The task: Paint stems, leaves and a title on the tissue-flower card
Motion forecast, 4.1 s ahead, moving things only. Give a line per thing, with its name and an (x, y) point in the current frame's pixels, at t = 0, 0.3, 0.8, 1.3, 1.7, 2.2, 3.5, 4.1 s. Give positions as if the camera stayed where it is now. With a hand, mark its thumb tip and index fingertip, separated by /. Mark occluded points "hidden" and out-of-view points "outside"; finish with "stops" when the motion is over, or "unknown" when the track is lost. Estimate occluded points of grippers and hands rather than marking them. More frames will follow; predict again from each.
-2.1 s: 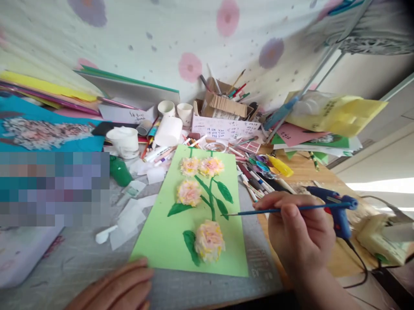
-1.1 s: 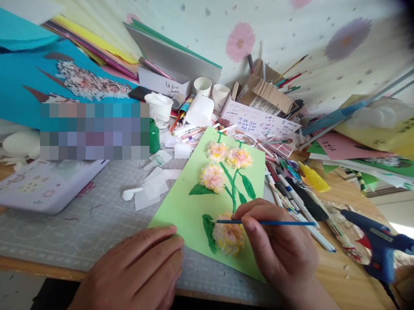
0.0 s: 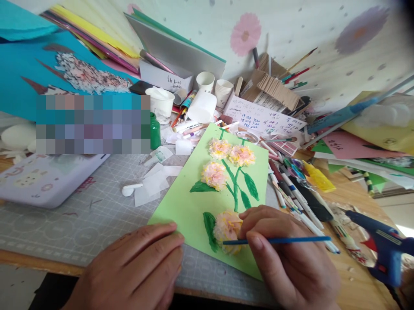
thin blue paintbrush: (277, 241) (278, 240) (275, 239) (288, 243) (278, 244) (281, 237) (269, 242) (269, 242)
right hand: (247, 231)/(244, 247) (244, 228)/(242, 238) (242, 226)/(241, 238) (252, 224)/(249, 235) (248, 234)/(247, 251) (250, 226)/(246, 240) (241, 230)/(238, 245) (245, 234)/(240, 253)

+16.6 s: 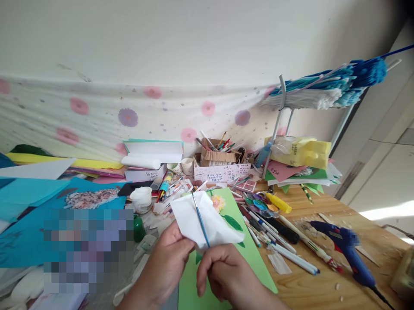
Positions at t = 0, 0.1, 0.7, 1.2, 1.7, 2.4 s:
thin blue paintbrush: (204, 229) (200, 229) (194, 244) (203, 246) (205, 239) (204, 247)
white tissue sheet: (202, 221) (201, 224) (171, 224) (179, 230) (176, 231) (170, 231)
left hand: (205, 244)/(200, 220) (209, 243)/(203, 221) (186, 222)/(173, 204) (185, 219)/(176, 201) (184, 213)/(180, 202) (185, 221)/(179, 204)
right hand: (207, 277)/(200, 292) (210, 281)/(197, 293) (205, 274)/(196, 276) (205, 253)/(206, 264) (211, 244)/(209, 257) (210, 253)/(210, 265)

